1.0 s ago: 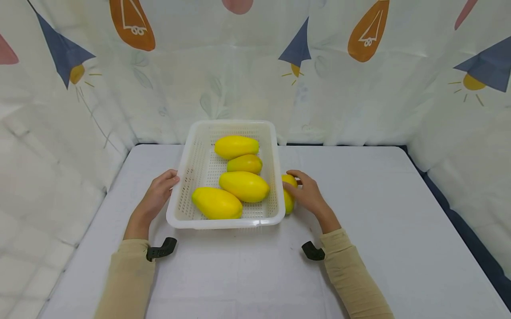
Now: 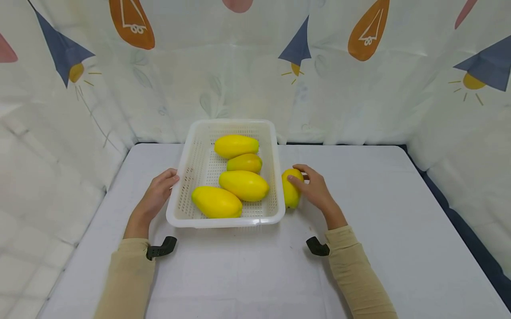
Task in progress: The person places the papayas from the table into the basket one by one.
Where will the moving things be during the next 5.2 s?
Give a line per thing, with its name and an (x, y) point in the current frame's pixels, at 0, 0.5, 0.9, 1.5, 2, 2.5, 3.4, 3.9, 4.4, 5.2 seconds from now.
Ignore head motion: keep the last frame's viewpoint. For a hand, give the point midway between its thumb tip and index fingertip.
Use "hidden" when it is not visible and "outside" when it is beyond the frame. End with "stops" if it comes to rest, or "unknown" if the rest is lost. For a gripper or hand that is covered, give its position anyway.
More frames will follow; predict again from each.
yellow papaya: (291, 190) (292, 188) (293, 187) (293, 184) (294, 182) (295, 181) (295, 178) (295, 176) (294, 175) (291, 171)
right hand: (284, 172) (285, 170) (285, 169) (287, 167) (288, 165) (289, 164) (289, 161) (288, 158) (288, 156) (285, 152)

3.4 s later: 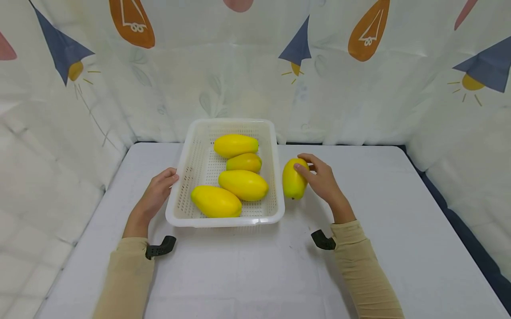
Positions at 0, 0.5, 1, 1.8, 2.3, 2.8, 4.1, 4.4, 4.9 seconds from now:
yellow papaya: (295, 178) (294, 176) (293, 175) (291, 171) (287, 168) (285, 167) (277, 164) (275, 163) (272, 162)
right hand: (289, 161) (288, 158) (288, 156) (285, 152) (281, 150) (279, 149) (270, 145) (267, 144) (264, 143)

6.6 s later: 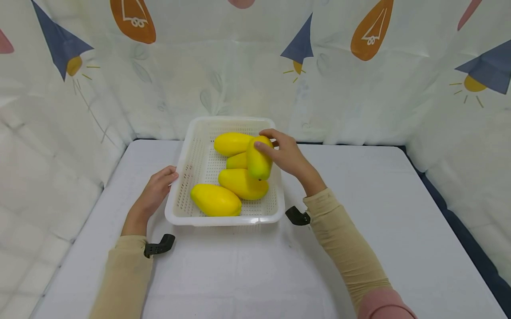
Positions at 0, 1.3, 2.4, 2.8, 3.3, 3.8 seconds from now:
yellow papaya: (259, 158) (251, 163) (242, 165) (238, 166) (213, 163) (213, 163)
right hand: (249, 138) (238, 144) (232, 146) stops

